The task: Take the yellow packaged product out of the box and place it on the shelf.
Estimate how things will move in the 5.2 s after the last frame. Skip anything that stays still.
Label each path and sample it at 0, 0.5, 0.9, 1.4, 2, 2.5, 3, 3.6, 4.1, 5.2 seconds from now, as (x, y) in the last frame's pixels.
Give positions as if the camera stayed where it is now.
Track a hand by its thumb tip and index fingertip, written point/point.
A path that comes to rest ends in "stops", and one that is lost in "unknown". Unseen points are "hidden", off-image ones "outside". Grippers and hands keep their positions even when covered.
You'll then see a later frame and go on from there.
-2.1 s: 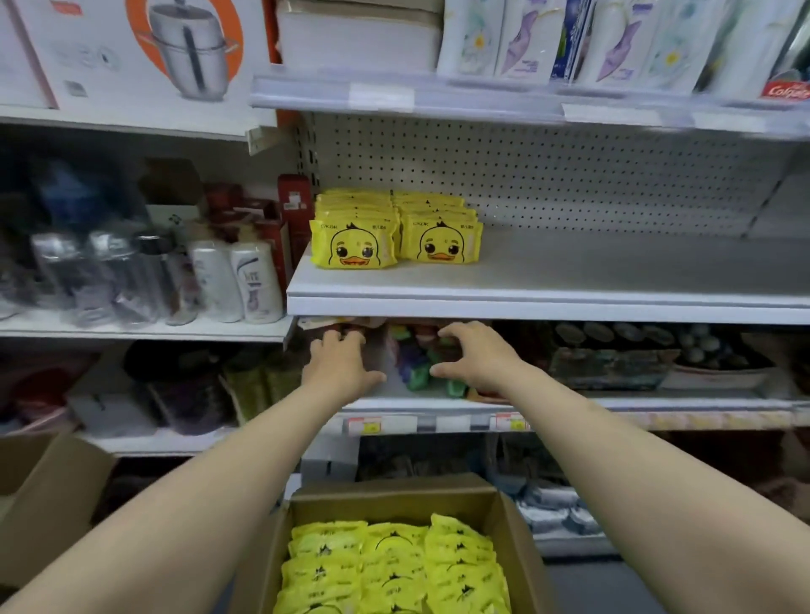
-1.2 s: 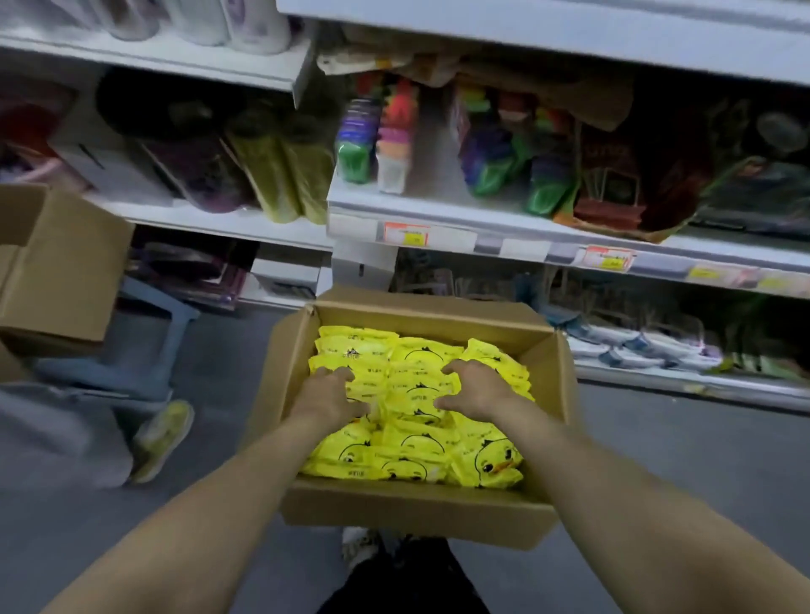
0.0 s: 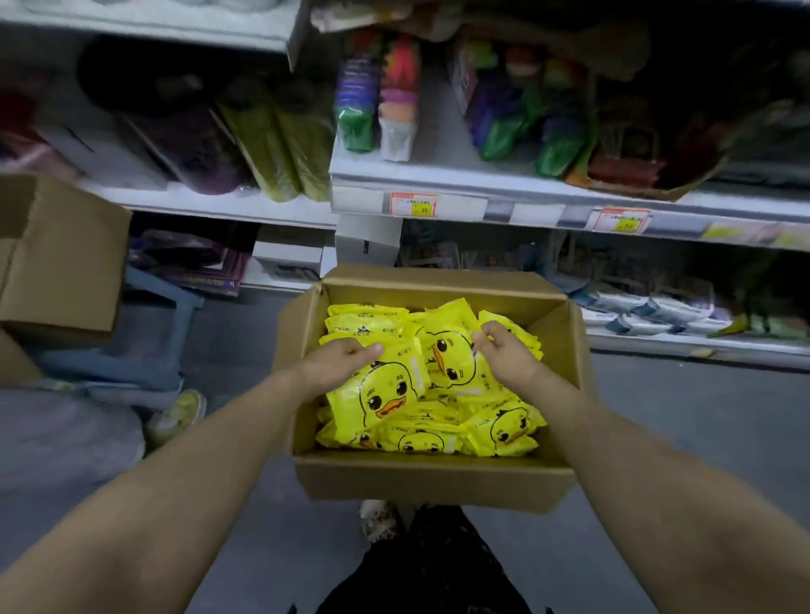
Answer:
yellow duck wipes pack: (377, 386) (449, 302) (649, 43) outside outside outside outside outside hidden hidden
yellow duck wipes pack: (449, 348) (585, 280) outside outside outside outside outside outside outside outside
left hand: (387, 345)/(368, 365) (462, 285)/(453, 282) (664, 29)/(645, 33) outside outside outside outside outside outside (448, 269)/(416, 183)
right hand: (474, 332)/(475, 342) (571, 292)/(573, 278) outside outside outside outside outside outside outside (567, 271)/(590, 188)

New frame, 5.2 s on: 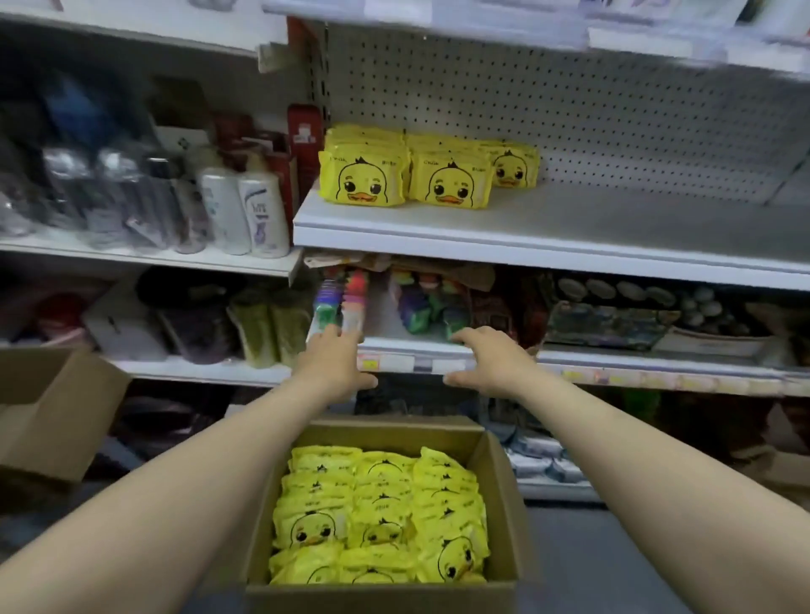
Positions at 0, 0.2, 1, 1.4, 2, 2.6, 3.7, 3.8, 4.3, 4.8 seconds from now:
yellow duck wipes pack: (311, 522) (311, 522) (311, 522) (321, 519) (318, 515) (364, 430) (516, 211) (524, 204) (534, 193) (519, 176)
yellow duck wipes pack: (381, 527) (381, 527) (381, 527) (376, 526) (369, 518) (415, 457) (591, 244) (603, 235) (590, 213) (588, 208)
left hand: (377, 379)/(359, 335) (368, 434)/(350, 398) (332, 525)/(312, 490) (324, 519)/(312, 497) (321, 503)/(304, 511) (372, 432)/(363, 428) (526, 220)/(508, 205) (538, 209)/(515, 187) (542, 197)/(536, 172) (521, 177)/(518, 154)
right hand: (442, 377)/(452, 336) (430, 425)/(439, 389) (382, 518)/(386, 498) (376, 529)/(379, 505) (373, 526)/(384, 513) (411, 429)/(422, 439) (601, 247)/(605, 234) (616, 234)/(616, 219) (604, 208)/(597, 189) (598, 203)/(594, 181)

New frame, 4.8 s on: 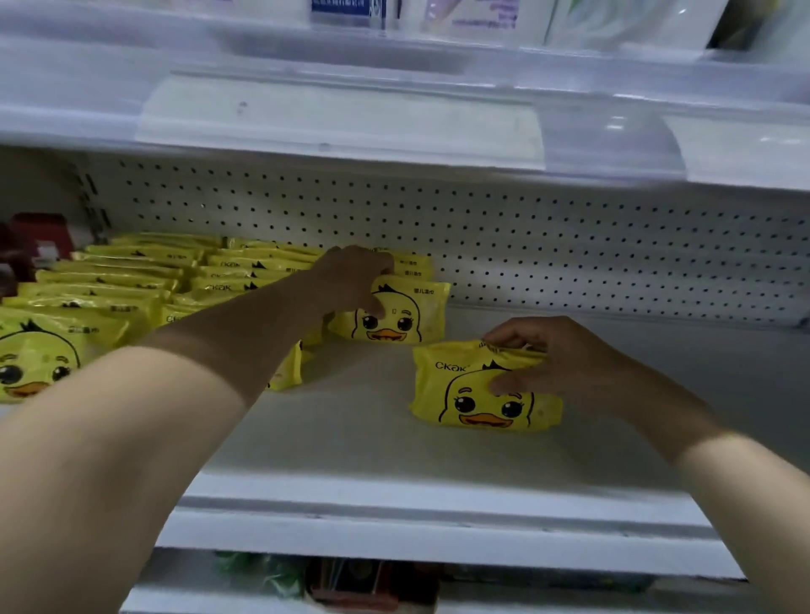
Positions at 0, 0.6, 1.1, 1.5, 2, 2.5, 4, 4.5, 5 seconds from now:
yellow duck wipes pack: (390, 311) (379, 300) (377, 299) (377, 299) (377, 299) (377, 299) hidden hidden hidden
yellow duck wipes pack: (485, 385) (474, 378) (472, 388) (469, 392) (430, 385) (408, 355) (387, 310) stops
left hand: (386, 317)/(388, 277) (366, 305)/(374, 253) (465, 361)/(454, 353) (448, 377)/(438, 359) (407, 354)/(384, 340) (382, 365)/(369, 312) (133, 445)/(100, 376) outside outside
right hand: (490, 391)/(481, 347) (475, 382)/(467, 338) (474, 386)/(476, 336) (500, 381)/(509, 370) (477, 359)/(488, 353) (416, 371)/(420, 320) (199, 456)/(287, 356) outside outside

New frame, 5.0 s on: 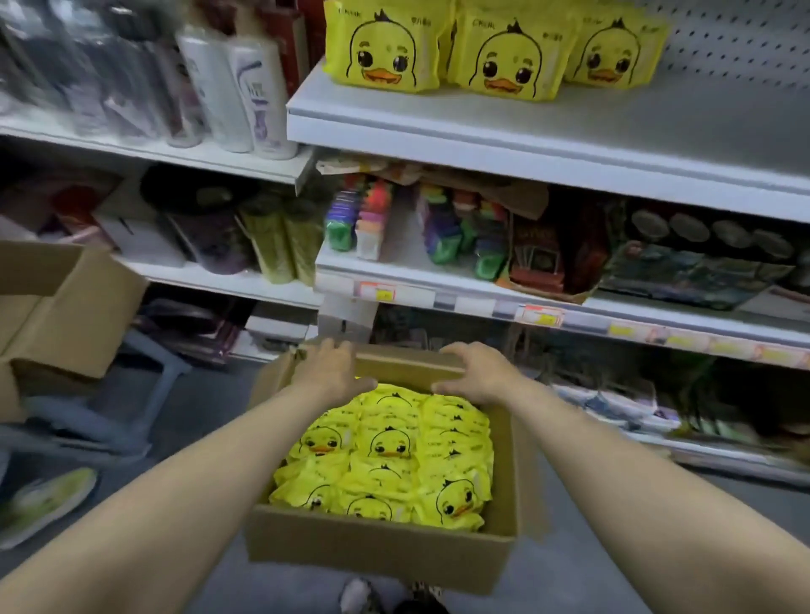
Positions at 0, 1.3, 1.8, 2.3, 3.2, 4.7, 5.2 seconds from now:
yellow duck wipes pack: (321, 441) (325, 436) (365, 380) (508, 245) (700, 69) (722, 52) (708, 52)
yellow duck wipes pack: (389, 442) (382, 422) (424, 400) (593, 278) (741, 142) (725, 148) (725, 148)
left hand: (380, 378)/(350, 351) (324, 437)/(313, 425) (374, 364)/(365, 361) (493, 259)/(489, 237) (668, 94)/(640, 47) (664, 59)/(666, 45) (673, 43)/(651, 46)
right hand: (430, 388)/(442, 351) (389, 426)/(401, 426) (420, 382)/(437, 374) (587, 287)/(600, 278) (745, 139)/(726, 107) (701, 43)/(713, 44) (685, 47)/(693, 58)

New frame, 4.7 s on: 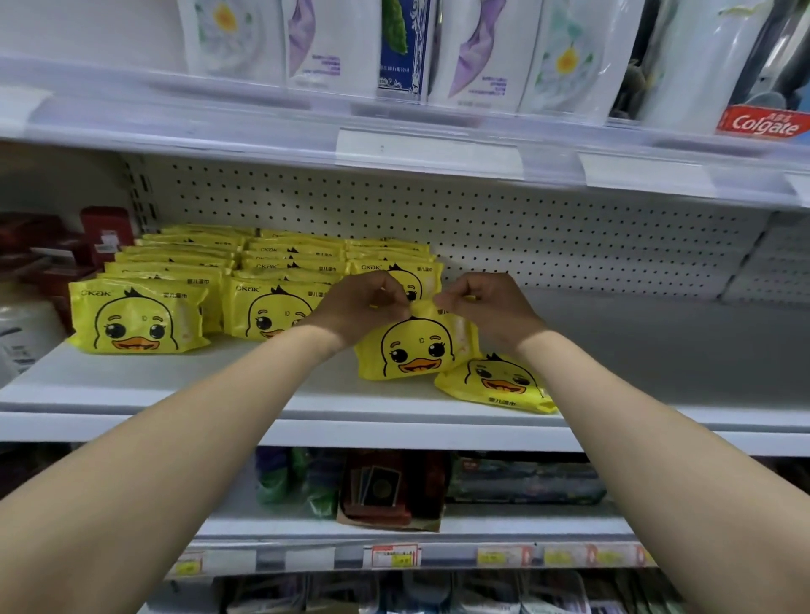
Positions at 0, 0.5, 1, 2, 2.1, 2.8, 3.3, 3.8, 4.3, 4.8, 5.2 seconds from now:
yellow duck wipes pack: (413, 343) (405, 338) (413, 302) (398, 278) (398, 278) (398, 278) (398, 278) (398, 278) hidden hidden hidden
yellow duck wipes pack: (499, 382) (499, 382) (499, 382) (495, 382) (492, 382) (436, 363) (406, 324) (394, 308) stops
left hand: (407, 317)/(404, 307) (409, 304)/(395, 304) (404, 311)/(395, 287) (477, 358)/(473, 343) (475, 357)/(471, 343) (423, 332)/(412, 329) (400, 304)/(391, 282) (383, 288)/(373, 263) (303, 343)/(285, 294) (155, 570)/(144, 481) outside
right hand: (435, 303)/(441, 305) (426, 303)/(437, 311) (446, 287)/(452, 261) (494, 379)/(494, 351) (495, 374)/(494, 345) (466, 337)/(472, 334) (419, 329)/(419, 275) (400, 307)/(417, 265) (350, 342)/(367, 283) (226, 569)/(281, 467) outside/(250, 593)

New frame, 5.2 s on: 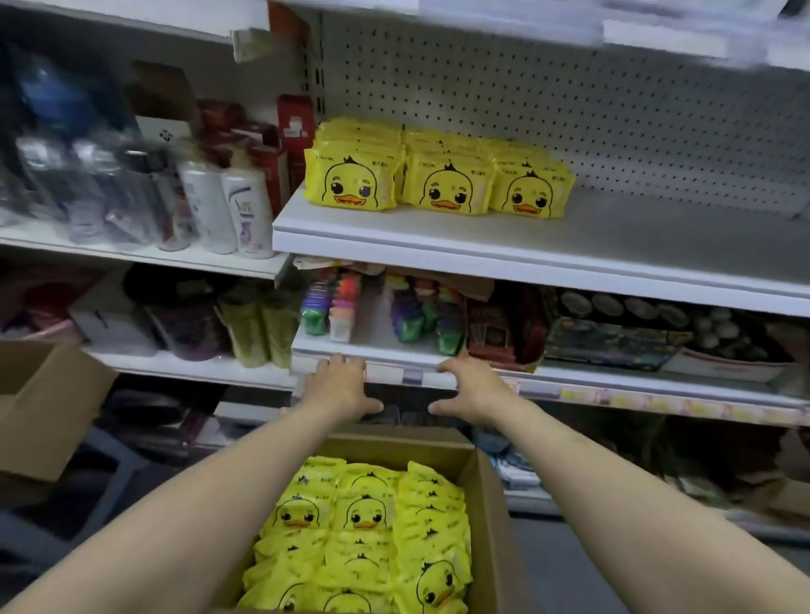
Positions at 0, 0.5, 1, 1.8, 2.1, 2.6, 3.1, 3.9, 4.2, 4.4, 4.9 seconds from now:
yellow duck wipes pack: (299, 510) (299, 510) (299, 510) (298, 512) (309, 506) (385, 458) (557, 333) (628, 221) (615, 208) (607, 199) (580, 180)
yellow duck wipes pack: (366, 511) (366, 511) (366, 511) (361, 503) (370, 479) (455, 458) (652, 346) (741, 229) (725, 221) (713, 217) (697, 207)
left hand: (383, 402)/(362, 368) (348, 497)/(327, 475) (344, 501)/(325, 481) (290, 517)/(294, 492) (316, 493)/(291, 494) (393, 466)/(389, 452) (560, 346)/(554, 334) (645, 226)/(618, 205) (621, 210)/(608, 196) (609, 202)/(601, 183) (580, 183)/(576, 154)
right hand: (427, 407)/(438, 367) (409, 497)/(416, 469) (397, 510)/(401, 499) (366, 507)/(371, 495) (373, 467)/(382, 463) (445, 463)/(452, 452) (638, 356)/(632, 342) (726, 235)/(729, 221) (716, 227)/(717, 216) (705, 224)/(707, 212) (690, 214)/(692, 200)

